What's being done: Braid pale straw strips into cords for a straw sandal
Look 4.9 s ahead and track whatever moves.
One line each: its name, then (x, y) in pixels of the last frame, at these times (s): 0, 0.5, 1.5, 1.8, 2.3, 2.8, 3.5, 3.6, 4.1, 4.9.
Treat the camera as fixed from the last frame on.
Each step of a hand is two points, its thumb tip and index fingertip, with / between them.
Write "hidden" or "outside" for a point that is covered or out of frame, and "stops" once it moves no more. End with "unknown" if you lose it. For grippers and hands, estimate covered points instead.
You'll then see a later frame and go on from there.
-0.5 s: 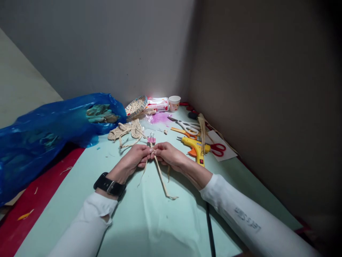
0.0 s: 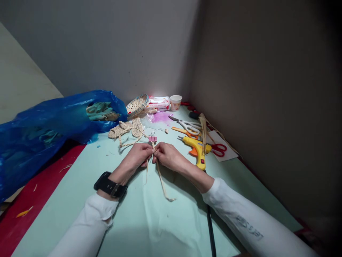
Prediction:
left hand: (157, 150)/(155, 156) (152, 155)/(146, 157) (153, 154)/(148, 159) (150, 154)/(148, 159) (158, 162)/(158, 167) (159, 151)/(157, 156) (153, 156)/(149, 159) (153, 156)/(149, 158) (154, 155)/(146, 159) (152, 156)/(146, 164)
right hand: (154, 152)/(153, 156) (157, 162)/(155, 161) (153, 151)/(158, 158) (154, 151)/(155, 158) (154, 151)/(151, 155) (157, 152)/(155, 156) (156, 163)/(154, 159) (155, 167)/(151, 160) (158, 155)/(156, 153) (155, 152)/(157, 160)

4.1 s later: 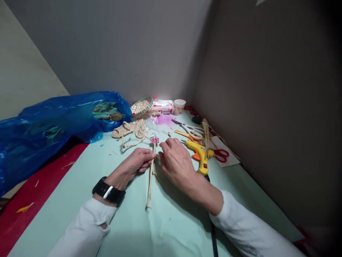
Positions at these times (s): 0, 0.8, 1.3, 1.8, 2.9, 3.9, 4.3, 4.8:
wide pale straw husk: (206, 132) (206, 132) (206, 132) (206, 132) (206, 132) (206, 130) (208, 121) (165, 151)
left hand: (158, 157)/(150, 160) (156, 158)/(149, 165) (160, 169)/(158, 179) (156, 152)/(156, 156) (163, 153)/(153, 158) (163, 152)/(158, 159) (163, 154)/(160, 159) (161, 157)/(161, 154)
right hand: (162, 157)/(160, 155) (159, 153)/(160, 162) (159, 155)/(157, 161) (159, 153)/(161, 158) (161, 156)/(159, 160) (205, 131)/(208, 129) (212, 125)/(208, 123) (177, 163)/(173, 156)

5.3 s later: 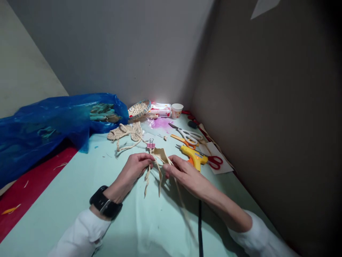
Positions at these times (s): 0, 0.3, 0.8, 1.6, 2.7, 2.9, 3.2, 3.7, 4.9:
wide pale straw husk: (162, 157) (163, 157) (159, 161) (160, 162) (158, 156) (159, 156) (201, 123) (208, 145) (208, 145)
long thin straw strip: hidden hidden hidden hidden (168, 199) (163, 200) (161, 206) (159, 206) (193, 198)
left hand: (156, 161)/(156, 160) (157, 161)/(156, 160) (157, 163)/(155, 162) (156, 163)/(158, 162) (158, 163)/(155, 164) stops
right hand: (167, 166)/(169, 172) (163, 167)/(165, 174) (161, 169)/(164, 174) (166, 171)/(169, 171) (163, 162)/(166, 164) (160, 160)/(162, 159) (203, 129)/(202, 136) (162, 154)/(165, 159) (156, 165)/(159, 168)

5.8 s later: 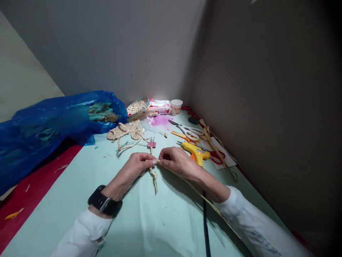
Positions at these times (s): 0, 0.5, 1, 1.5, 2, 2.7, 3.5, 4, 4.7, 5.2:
braided straw cord: (152, 163) (152, 163) (152, 163) (151, 161) (149, 157) (152, 157) (152, 157) (152, 159) (153, 157) (153, 155)
long thin straw strip: (197, 192) (197, 193) (189, 190) (190, 197) (187, 189) (184, 189) (171, 199) (174, 198) (158, 160) hidden
left hand: (159, 162)/(157, 164) (159, 163)/(156, 164) (159, 163)/(156, 164) (158, 162)/(156, 163) (155, 157)/(150, 153) (156, 159)/(153, 161) (154, 159)/(152, 157) (155, 161)/(154, 159) (155, 159)/(154, 158) (154, 161)/(156, 161)
right hand: (160, 162)/(161, 164) (159, 163)/(160, 165) (160, 168)/(160, 165) (160, 161)/(162, 165) (163, 153)/(161, 156) (159, 155)/(157, 158) (158, 157)/(154, 164) (158, 160)/(153, 162) (161, 157)/(155, 159) (158, 161)/(153, 154)

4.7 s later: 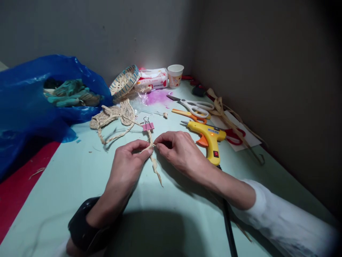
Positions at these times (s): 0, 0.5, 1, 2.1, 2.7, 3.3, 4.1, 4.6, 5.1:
long thin straw strip: (159, 150) hidden hidden (139, 189) (136, 193) (149, 199) (187, 202) (184, 205) (173, 208)
left hand: (155, 149)/(153, 148) (154, 151)/(156, 152) (154, 152)/(158, 153) (156, 153)/(151, 148) (155, 151)/(150, 146) (146, 152)/(149, 152) (150, 149)/(142, 160) (154, 144)/(144, 158) (151, 152)/(144, 161)
right hand: (163, 146)/(155, 149) (159, 152)/(151, 143) (158, 159)/(147, 138) (159, 151)/(158, 161) (153, 147)/(154, 160) (155, 149)/(154, 155) (154, 148)/(153, 155) (156, 148)/(153, 154) (151, 148)/(152, 156)

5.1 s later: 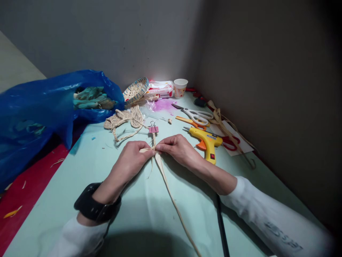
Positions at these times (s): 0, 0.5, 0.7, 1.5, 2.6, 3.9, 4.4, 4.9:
braided straw cord: (154, 148) (154, 148) (155, 147) (158, 145) (158, 147) stops
long thin straw strip: (173, 200) (189, 182) (191, 184) (192, 184) (178, 202) (181, 201) (186, 203) (186, 201)
left hand: (157, 151)/(151, 157) (158, 153)/(156, 161) (156, 150)/(149, 161) (159, 151)/(160, 158) (160, 153)/(158, 146) (163, 148)/(162, 146) stops
right hand: (157, 147)/(157, 155) (157, 149)/(155, 153) (157, 148)/(157, 154) (163, 149)/(162, 151) (164, 149)/(161, 158) (168, 149)/(166, 154) (170, 149)/(168, 156) (167, 152)/(166, 156)

